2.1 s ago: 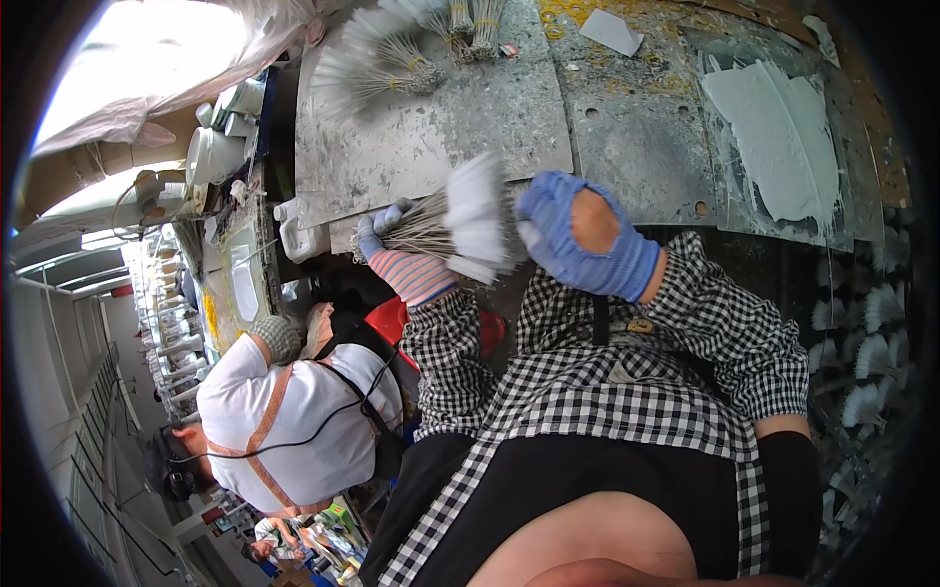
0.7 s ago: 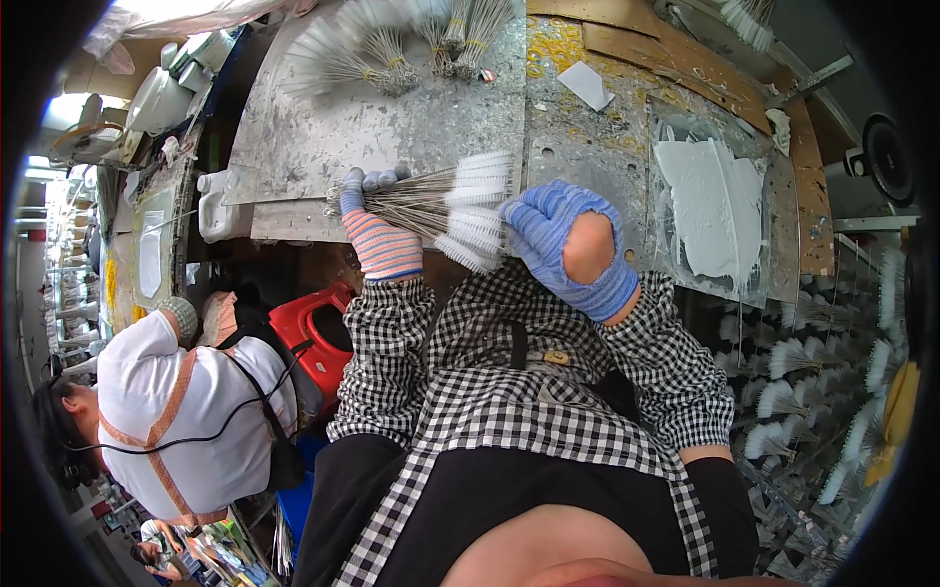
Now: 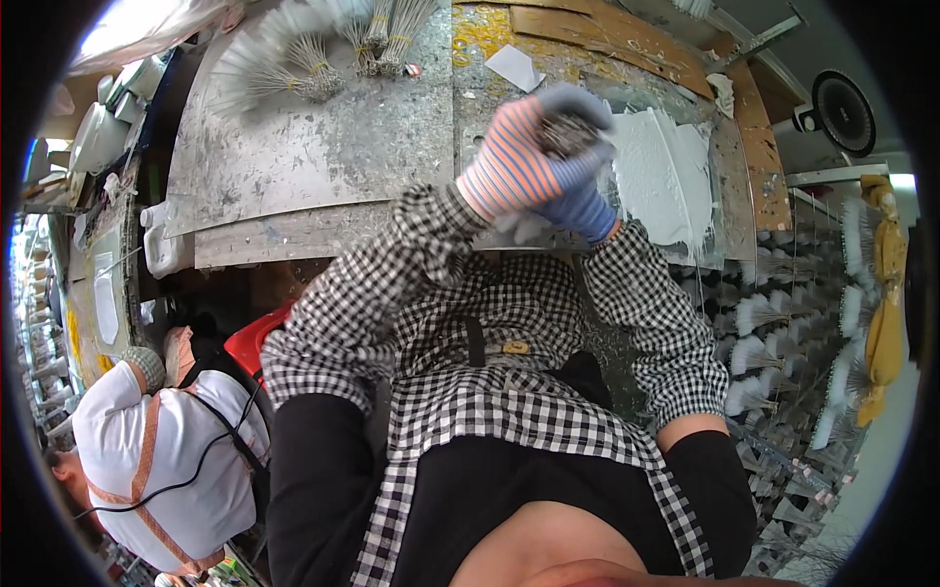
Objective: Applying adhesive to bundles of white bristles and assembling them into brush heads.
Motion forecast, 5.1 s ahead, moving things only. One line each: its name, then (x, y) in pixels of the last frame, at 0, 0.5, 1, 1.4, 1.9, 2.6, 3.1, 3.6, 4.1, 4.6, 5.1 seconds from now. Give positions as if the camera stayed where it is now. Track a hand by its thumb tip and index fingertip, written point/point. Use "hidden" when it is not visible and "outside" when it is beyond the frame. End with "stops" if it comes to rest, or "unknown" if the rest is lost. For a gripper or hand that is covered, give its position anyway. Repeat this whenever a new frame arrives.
bundle of white-bristled wire brushes: (555, 158) (562, 178) (564, 178) hidden hidden (595, 178) (628, 192) (661, 208) (735, 187) (688, 161) (675, 162)
left hand: (609, 164)/(612, 128) (601, 140)/(623, 120) (589, 167)/(606, 149) (564, 187)/(580, 168) (582, 208)/(595, 197) (607, 155)/(622, 140) (594, 186)/(604, 171) (520, 150)/(537, 141) (484, 194)/(489, 178) (475, 210)/(482, 193) (475, 212)/(482, 197)
right hand: (520, 177)/(522, 127) (519, 180)/(526, 147) (508, 181)/(525, 126) (506, 201)/(515, 151) (530, 165)/(554, 137) (514, 183)/(529, 140) (514, 185)/(530, 148) (704, 179)/(683, 163) (714, 167)/(725, 166) (662, 147)/(669, 146) (650, 150)/(661, 147)

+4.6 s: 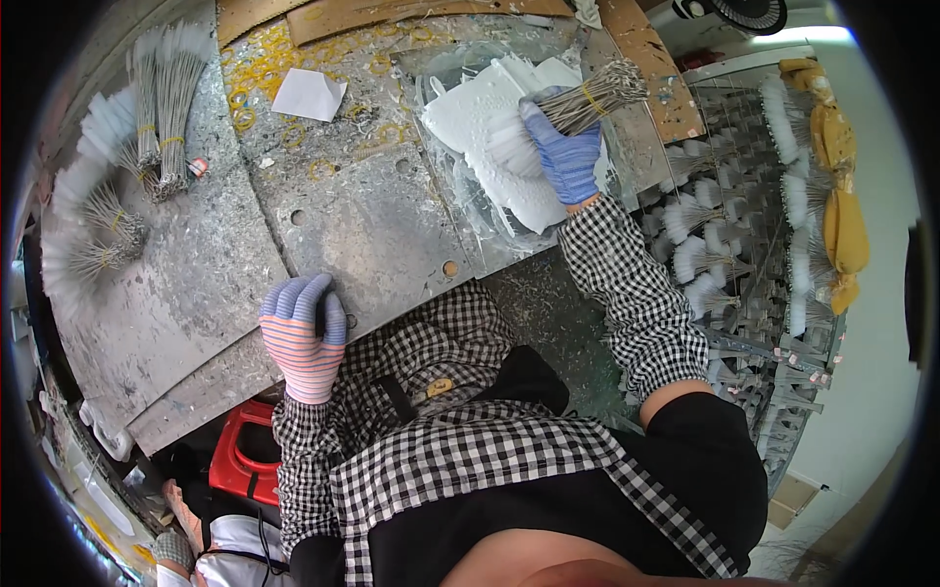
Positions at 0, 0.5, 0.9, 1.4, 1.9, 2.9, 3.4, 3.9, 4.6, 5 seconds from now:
bundle of white-bristled wire brushes: (561, 114) (544, 119) (546, 121) (542, 118) (540, 121) (541, 126) (387, 162) (333, 207) (359, 220) (447, 263)
left hand: (330, 296)/(326, 278) (331, 298)/(329, 282) (332, 296)/(330, 281) (333, 295)/(330, 281) (332, 293)/(332, 281) (402, 296)/(399, 274) (404, 219)/(414, 191) (370, 225)/(361, 191) (409, 261)/(387, 216) (414, 262)/(380, 159)
right hand: (522, 109)/(530, 104) (508, 116)/(521, 107) (509, 116)/(523, 107) (507, 116)/(516, 109) (505, 116)/(515, 111) (511, 118)/(516, 114) (433, 301)/(381, 323) (454, 327)/(442, 319) (426, 290)/(425, 230) (431, 200)/(404, 181)

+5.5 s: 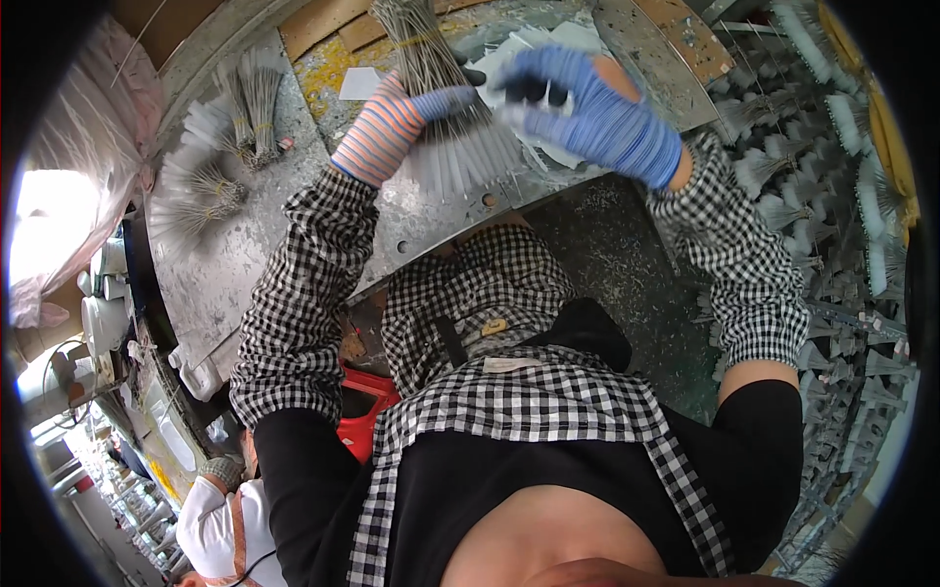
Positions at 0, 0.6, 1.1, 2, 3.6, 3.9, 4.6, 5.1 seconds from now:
bundle of white-bristled wire brushes: (444, 95) (517, 87) (575, 99) (354, 155) (412, 116) (472, 77) hidden hidden
left hand: (463, 97)/(466, 72) (558, 51)/(551, 27) (570, 106)/(589, 81) (355, 182)/(357, 152) (426, 100)/(426, 44) (522, 68)/(524, 18) (552, 87)/(575, 58) (542, 60)/(561, 25)
right hand: (509, 111)/(492, 84) (530, 99)/(536, 79) (543, 118)/(545, 97) (534, 165)/(538, 152) (474, 157)/(471, 132) (511, 109)/(507, 93) (534, 98)/(520, 84) (529, 82)/(526, 62)

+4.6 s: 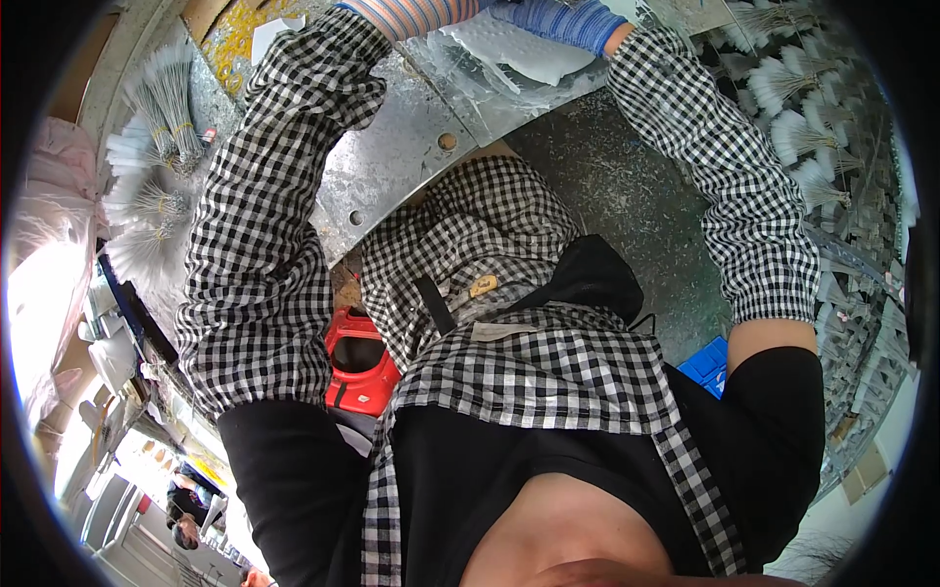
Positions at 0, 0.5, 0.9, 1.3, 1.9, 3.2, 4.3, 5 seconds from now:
bundle of white-bristled wire brushes: hidden hidden outside outside outside (565, 16) (431, 7) (299, 361)
left hand: outside outside outside outside outside outside (311, 33)/(377, 18) (309, 396)/(292, 362)
right hand: (486, 2)/outside outside outside outside outside outside (736, 78)/(741, 32) (203, 321)/(183, 296)

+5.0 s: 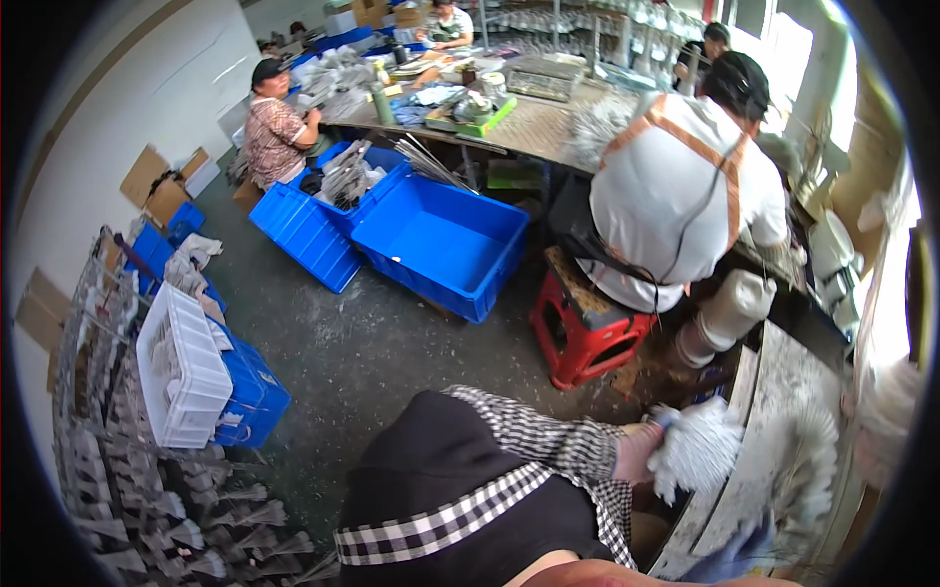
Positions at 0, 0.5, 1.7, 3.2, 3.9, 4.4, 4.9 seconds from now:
bundle of white-bristled wire brushes: (690, 448) (551, 360) (572, 363) (544, 346) (558, 332) (568, 313) (576, 333)
left hand: (680, 409)/(696, 436) (527, 344)/(555, 338) (557, 344)/(587, 328) (526, 316)/(554, 306) (556, 333)/(555, 277) (576, 320)/(588, 272) (594, 338)/(604, 304)
right hand: (753, 517)/(767, 508) (674, 340)/(694, 297) (720, 512)/(728, 514) (714, 499)/(724, 496) (604, 374)/(608, 355) (583, 357)/(590, 354) (586, 370)/(596, 361)

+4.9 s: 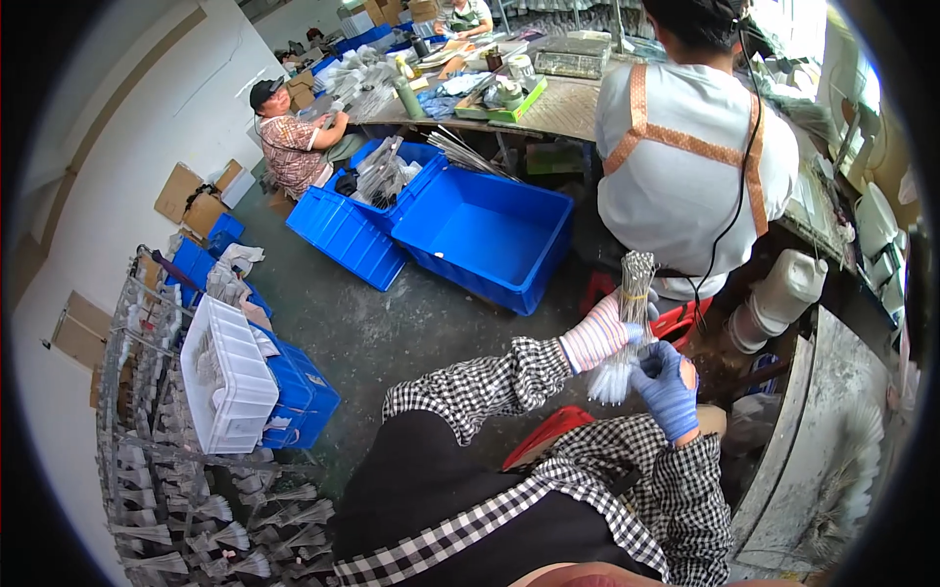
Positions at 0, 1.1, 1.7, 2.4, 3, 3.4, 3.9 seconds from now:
bundle of white-bristled wire brushes: (626, 330) (660, 348) (624, 343) (691, 365) outside outside outside
left hand: (645, 335)/(655, 298) (666, 368)/(680, 326) (637, 372)/(648, 333) (692, 401)/(722, 368) unknown
right hand: (637, 369)/(647, 359) (651, 381)/(655, 365) (622, 379)/(625, 352) (676, 401)/(685, 375) outside outside outside

